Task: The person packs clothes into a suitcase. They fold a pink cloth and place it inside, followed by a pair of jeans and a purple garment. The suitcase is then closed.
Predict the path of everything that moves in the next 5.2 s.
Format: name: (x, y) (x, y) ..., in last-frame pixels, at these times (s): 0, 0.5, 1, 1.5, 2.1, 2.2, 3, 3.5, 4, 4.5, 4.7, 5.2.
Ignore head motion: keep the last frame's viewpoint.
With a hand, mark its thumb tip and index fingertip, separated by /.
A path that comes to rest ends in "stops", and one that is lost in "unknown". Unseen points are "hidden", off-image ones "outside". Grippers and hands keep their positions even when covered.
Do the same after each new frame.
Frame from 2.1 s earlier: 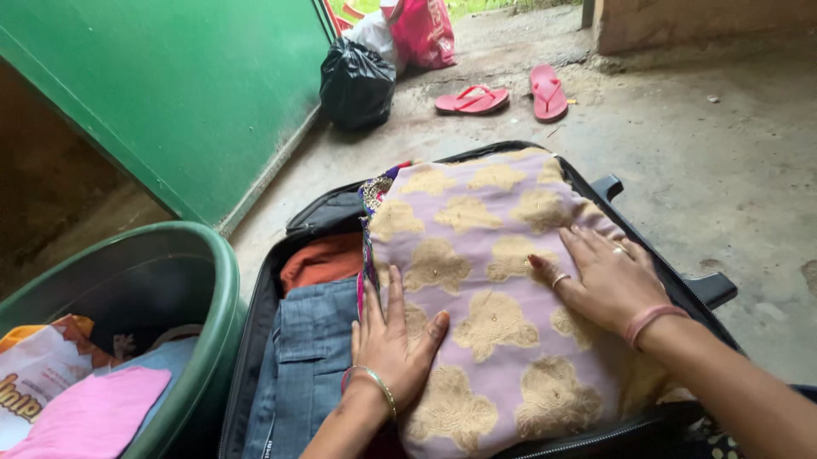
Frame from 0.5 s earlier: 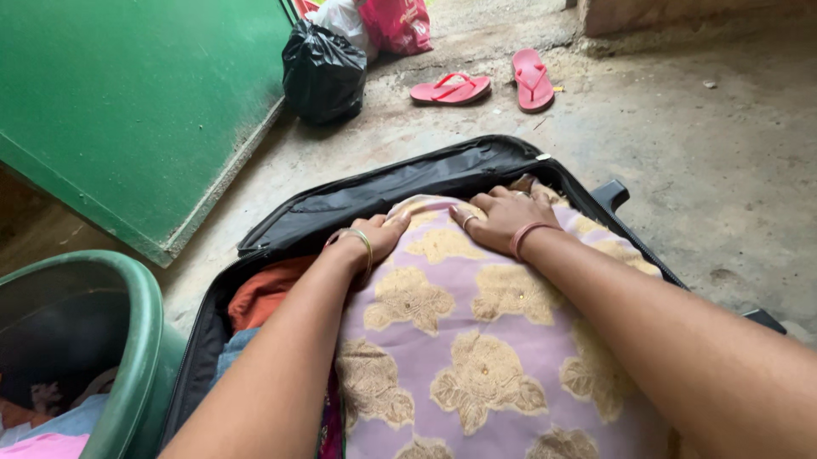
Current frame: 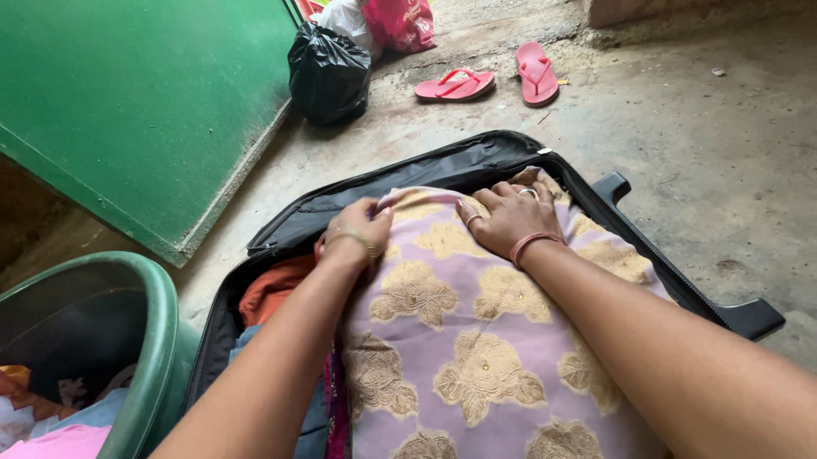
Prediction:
pink cloth: (57, 445) (57, 445) (57, 445) (57, 445) (57, 445) (57, 445) (57, 445) (57, 445) outside outside outside (185, 266)
purple garment with gold flowers: (492, 331) (487, 322) (480, 320) (484, 322) (530, 367) stops
left hand: (387, 213)/(380, 202) (439, 199)/(397, 198) (411, 210)/(386, 220) (438, 269)/(395, 223) (424, 273)/(387, 240) (421, 277)/(386, 229) (213, 383)/(182, 312) (71, 449)/outside outside outside outside outside
right hand: (461, 205)/(475, 197) (467, 189)/(511, 167) (466, 198)/(507, 191) (473, 198)/(508, 190) (431, 229)/(454, 186) (410, 252)/(426, 207) (430, 249)/(437, 224) outside outside/(43, 429) outside/(11, 442) outside outside/(61, 386)

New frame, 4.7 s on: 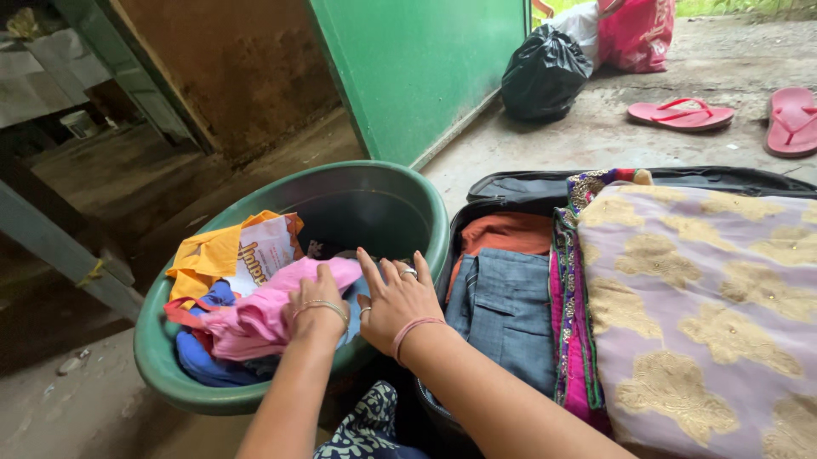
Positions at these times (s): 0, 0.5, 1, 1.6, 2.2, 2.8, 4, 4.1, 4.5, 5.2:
pink cloth: (274, 307) (439, 185) (618, 268) (625, 271) (633, 288) (622, 285) (629, 294) (622, 293) (629, 289) (620, 225)
left hand: (339, 300)/(324, 274) (420, 225)/(406, 181) (705, 331)/(699, 301) (628, 261)/(577, 222) (639, 259)/(595, 255) (592, 244)/(573, 190) (622, 278)/(584, 234) (587, 264)/(542, 233) (679, 298)/(647, 240) (521, 194)/(541, 186)
right hand: (362, 299)/(364, 246) (440, 291)/(453, 213) (706, 265)/(691, 252) (707, 254)/(698, 241) (719, 236)/(707, 235) (701, 253)/(700, 230) (702, 274)/(715, 239) (699, 273)/(713, 237) (705, 280)/(712, 248) (624, 175)/(615, 153)

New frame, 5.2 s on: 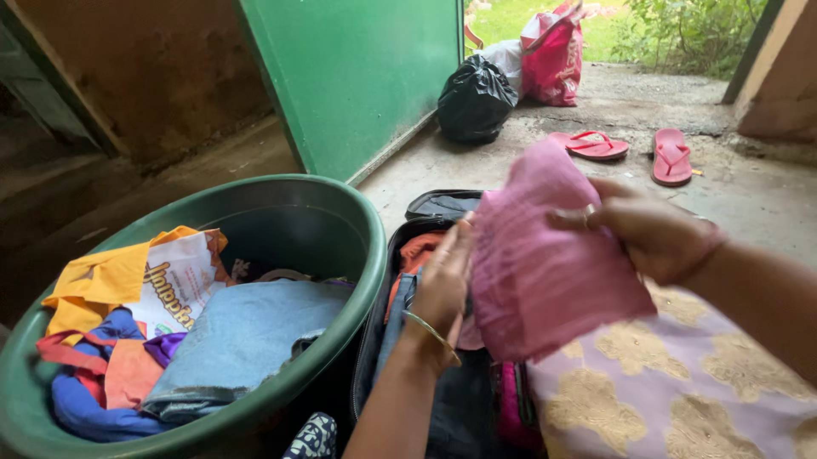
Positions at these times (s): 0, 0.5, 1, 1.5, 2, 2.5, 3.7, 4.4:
pink cloth: (549, 255) (460, 104) (461, 232) (447, 224) (449, 216) (450, 240) (443, 236) (438, 236)
left hand: (460, 228)/(479, 219) (397, 236)/(412, 237) (425, 246)/(426, 258) (435, 229)/(401, 242) (426, 223)/(382, 180) (429, 279)/(388, 254) (432, 276)/(414, 281) (439, 227)/(399, 186)
right hand: (556, 213)/(547, 190) (470, 104)/(458, 105) (466, 281)/(438, 259) (493, 253)/(473, 236) (473, 253)/(451, 211) (481, 291)/(468, 253) (476, 297)/(480, 288) (458, 240)/(455, 187)

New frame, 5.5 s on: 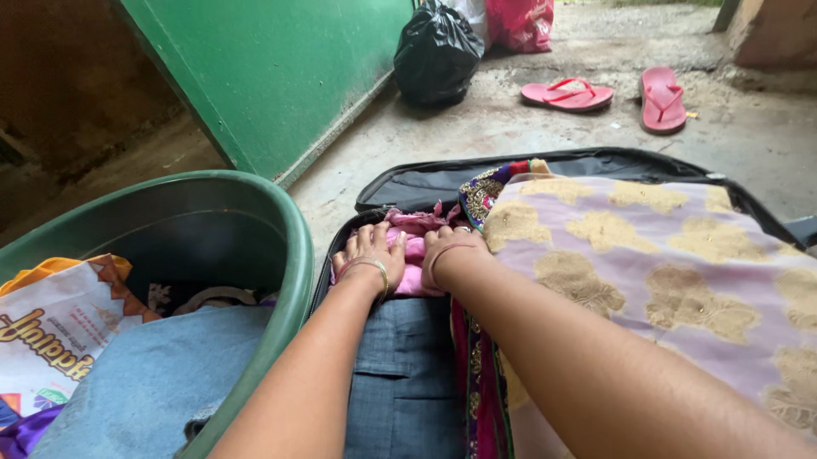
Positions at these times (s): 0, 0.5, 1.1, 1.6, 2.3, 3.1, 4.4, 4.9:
pink cloth: (411, 252) (398, 250) (392, 247) (398, 252) stops
purple garment with gold flowers: (645, 312) (645, 312) (645, 312) (645, 312) (645, 312) (645, 312) (645, 312) (650, 356)
left hand: (402, 235)/(382, 220) (401, 242)/(394, 205) (420, 263)/(383, 232) (405, 290)/(353, 267) (399, 297)/(345, 281) (587, 358)/(502, 276) outside/(679, 357) outside/(672, 398)
right hand: (438, 285)/(435, 242) (425, 265)/(433, 236) (422, 269)/(419, 227) (441, 293)/(445, 254) (460, 253)/(473, 193) (674, 295)/(730, 231) (682, 318)/(705, 250) (684, 316)/(707, 262)

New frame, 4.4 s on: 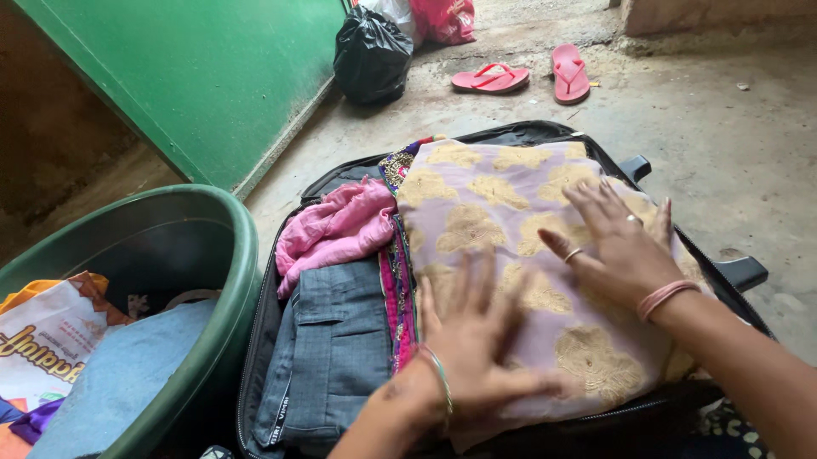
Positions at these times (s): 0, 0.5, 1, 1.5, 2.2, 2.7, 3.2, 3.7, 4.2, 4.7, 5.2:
left hand: (557, 390)/(525, 263) (506, 413)/(527, 295) (456, 424)/(503, 304) (439, 433)/(497, 332) (477, 337)/(495, 312) (493, 170)/(463, 133) (476, 160)/(441, 179) (453, 169)/(421, 144) (463, 169)/(442, 185) (457, 172)/(433, 166) (453, 178)/(435, 185)
right hand: (543, 241)/(565, 189) (549, 240)/(572, 198) (553, 239)/(572, 200) (545, 202)/(568, 181) (522, 181)/(546, 153) (517, 178)/(538, 156) (518, 180)/(541, 156) stops

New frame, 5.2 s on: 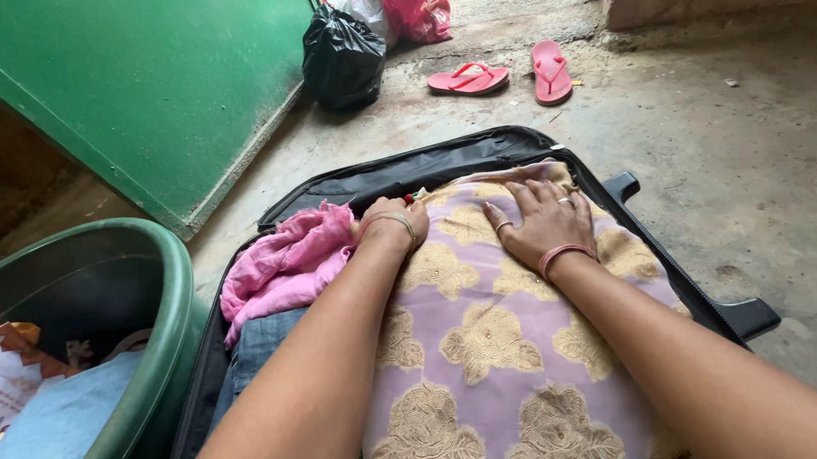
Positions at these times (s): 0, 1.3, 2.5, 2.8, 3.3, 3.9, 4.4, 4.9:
pink cloth: (287, 264) (287, 264) (293, 247) (292, 247) (292, 253) (280, 267) (296, 265) (295, 260)
purple garment with gold flowers: (504, 319) (517, 326) (511, 286) stops
left hand: (415, 201)/(398, 207) (388, 207)/(375, 195) (295, 275)/(256, 239) (295, 272)/(271, 249) (288, 248)/(257, 217) (318, 262)/(312, 227) (308, 246)/(302, 216) (313, 263)/(281, 239)
right hand: (485, 208)/(512, 180) (489, 200)/(527, 188) (306, 277)/(309, 217) (323, 276)/(322, 247) (313, 257)/(303, 208) (320, 257)/(318, 230) (320, 258)/(317, 222) (318, 264)/(317, 225)

